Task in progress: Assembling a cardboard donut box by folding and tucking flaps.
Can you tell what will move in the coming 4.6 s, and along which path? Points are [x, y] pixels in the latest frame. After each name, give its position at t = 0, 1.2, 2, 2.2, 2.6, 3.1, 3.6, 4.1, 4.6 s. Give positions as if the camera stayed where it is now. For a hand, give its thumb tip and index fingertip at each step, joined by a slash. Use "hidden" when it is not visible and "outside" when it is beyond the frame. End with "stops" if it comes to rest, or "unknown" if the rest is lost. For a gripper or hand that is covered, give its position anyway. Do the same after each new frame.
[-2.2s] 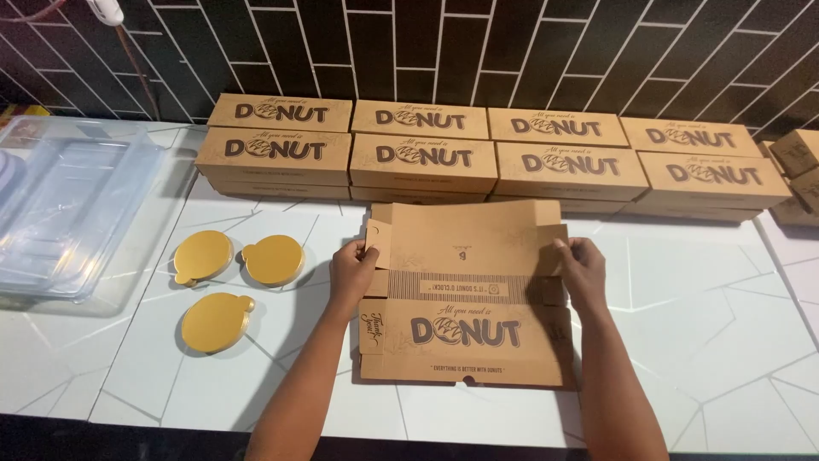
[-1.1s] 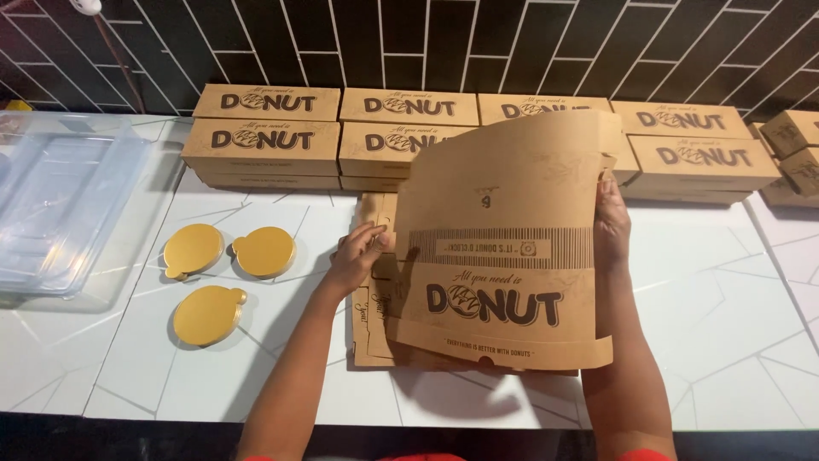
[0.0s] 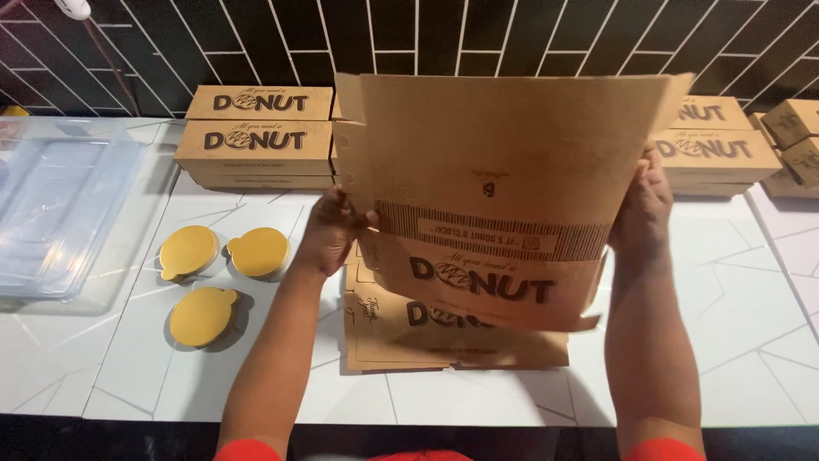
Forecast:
flat brown cardboard donut box blank: [490, 215] [448, 293] [448, 301] [446, 303] [446, 301] [447, 301] stops
left hand: [379, 218]/[362, 198] [383, 234]/[381, 209] [403, 241]/[416, 228] [430, 255]/[432, 230] [419, 249]/[422, 230] [416, 248]/[419, 227] [399, 237]/[401, 231] [402, 244]/[403, 228] [420, 247]/[419, 228]
right hand: [643, 163]/[629, 150] [552, 326]/[534, 330] [477, 233]/[468, 229] [458, 261]/[451, 227] [460, 249]/[458, 227] [457, 258]/[459, 228] [493, 244]/[482, 233] [484, 246]/[481, 230] [459, 255]/[461, 228]

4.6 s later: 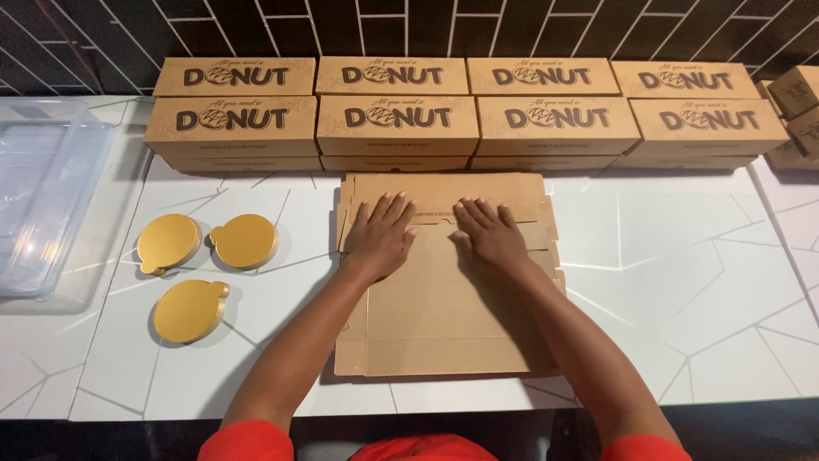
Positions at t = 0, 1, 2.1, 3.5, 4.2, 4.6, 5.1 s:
left hand: [414, 228]/[412, 207] [426, 236]/[424, 203] [396, 233]/[397, 207] [390, 240]/[394, 211] [391, 236]/[398, 210] [439, 236]/[444, 210] [439, 236]/[443, 208]
right hand: [454, 234]/[456, 206] [456, 227]/[458, 203] [488, 222]/[490, 201] [494, 223]/[495, 203] [495, 223]/[497, 204] [454, 229]/[452, 213] [446, 225]/[448, 205]

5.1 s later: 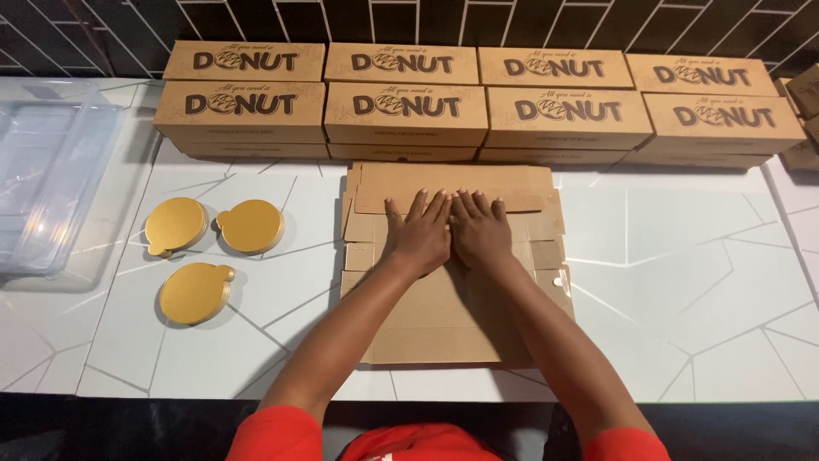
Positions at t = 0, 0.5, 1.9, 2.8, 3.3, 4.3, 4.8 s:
left hand: [444, 228]/[449, 200] [415, 228]/[411, 201] [424, 223]/[403, 193] [418, 225]/[407, 195] [418, 226]/[407, 195] [403, 209]/[402, 195] [405, 206]/[402, 192]
right hand: [451, 218]/[454, 197] [473, 217]/[478, 197] [447, 219]/[447, 198] [472, 221]/[476, 199] [482, 221]/[483, 200] [480, 219]/[486, 198] [493, 210]/[496, 187]

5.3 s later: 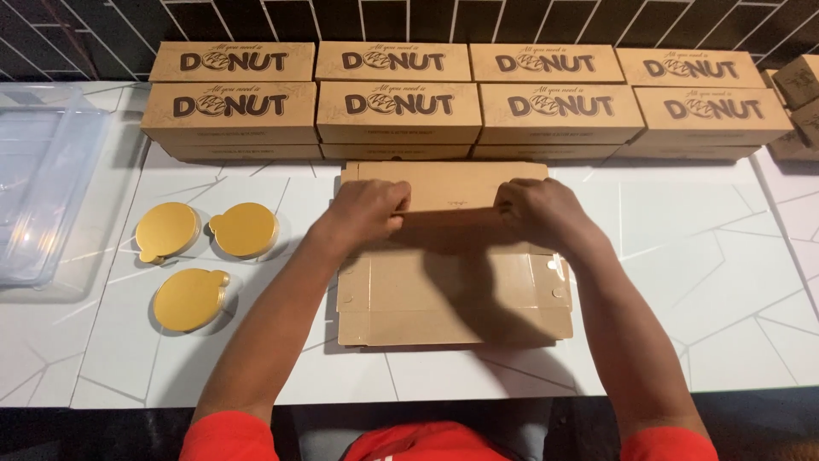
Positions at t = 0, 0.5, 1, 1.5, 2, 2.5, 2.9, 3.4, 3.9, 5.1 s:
left hand: [398, 220]/[399, 208] [417, 286]/[402, 272] [436, 264]/[438, 232] [450, 265]/[446, 229] [416, 262]/[410, 228] [416, 264]/[408, 229] [461, 265]/[455, 233] [414, 261]/[409, 230] stops
right hand: [502, 212]/[500, 200] [471, 281]/[471, 250] [444, 263]/[446, 230] [479, 254]/[487, 226] [458, 256]/[469, 225] [490, 249]/[499, 227] [487, 249]/[500, 227] [433, 257]/[443, 226] [496, 252]/[504, 230] [479, 254]/[485, 229]

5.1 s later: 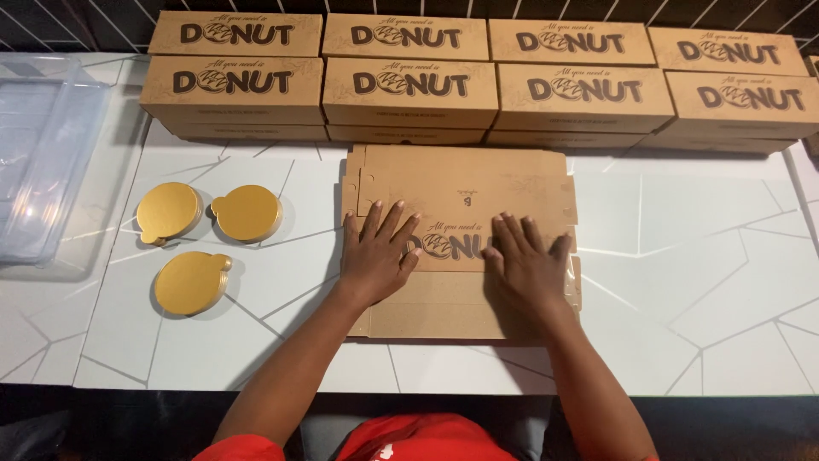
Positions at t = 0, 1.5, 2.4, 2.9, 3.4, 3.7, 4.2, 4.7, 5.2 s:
left hand: [418, 249]/[416, 219] [415, 251]/[410, 218] [414, 272]/[408, 231] [407, 339]/[404, 315] [411, 284]/[416, 277] [416, 292]/[430, 273] [400, 309]/[399, 275] [444, 325]/[436, 282] [428, 316]/[416, 276]
right hand: [489, 246]/[495, 219] [506, 250]/[517, 224] [499, 275]/[509, 227] [491, 346]/[487, 321] [509, 290]/[494, 278] [497, 297]/[481, 273] [508, 310]/[514, 275] [468, 310]/[473, 273] [463, 309]/[477, 272]

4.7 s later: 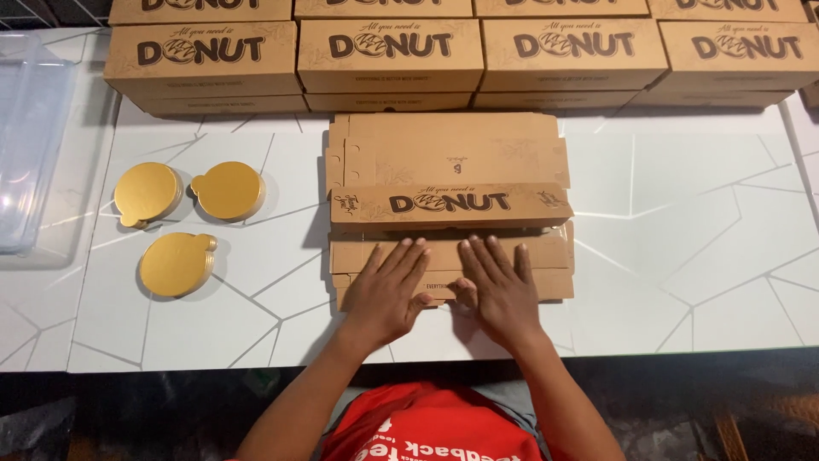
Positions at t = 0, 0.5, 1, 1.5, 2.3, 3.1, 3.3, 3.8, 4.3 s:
flat brown cardboard donut box blank: [450, 232] [452, 233] [450, 233] [452, 234] [452, 234] [452, 235] [451, 233] [451, 228] [449, 205]
left hand: [435, 296]/[427, 254] [420, 288]/[407, 249] [406, 292]/[393, 253] [411, 301]/[393, 254] [403, 299]/[376, 250] [431, 311]/[409, 258] [454, 310]/[439, 261] [386, 267]/[392, 246] [385, 228]/[376, 223]
right hand: [460, 281]/[464, 244] [455, 280]/[468, 242] [497, 281]/[510, 246] [488, 282]/[495, 249] [503, 281]/[514, 248] [476, 282]/[485, 250] [444, 288]/[447, 253] [490, 280]/[496, 241] [518, 229]/[516, 222]

